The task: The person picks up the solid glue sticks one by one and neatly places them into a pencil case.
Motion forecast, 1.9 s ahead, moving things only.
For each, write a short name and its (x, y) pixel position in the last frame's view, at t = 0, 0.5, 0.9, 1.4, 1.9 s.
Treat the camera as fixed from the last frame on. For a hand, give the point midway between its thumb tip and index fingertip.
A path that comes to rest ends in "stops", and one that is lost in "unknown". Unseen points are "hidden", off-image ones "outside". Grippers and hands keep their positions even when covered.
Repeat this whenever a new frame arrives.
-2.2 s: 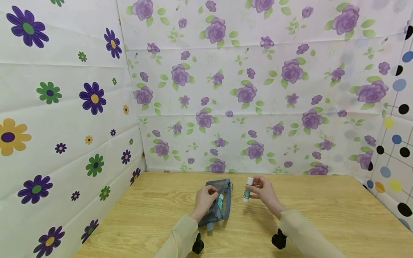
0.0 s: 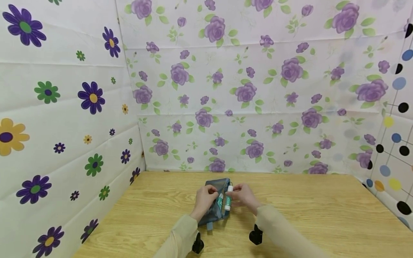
right hand: (225, 190) (224, 193) (223, 195) stops

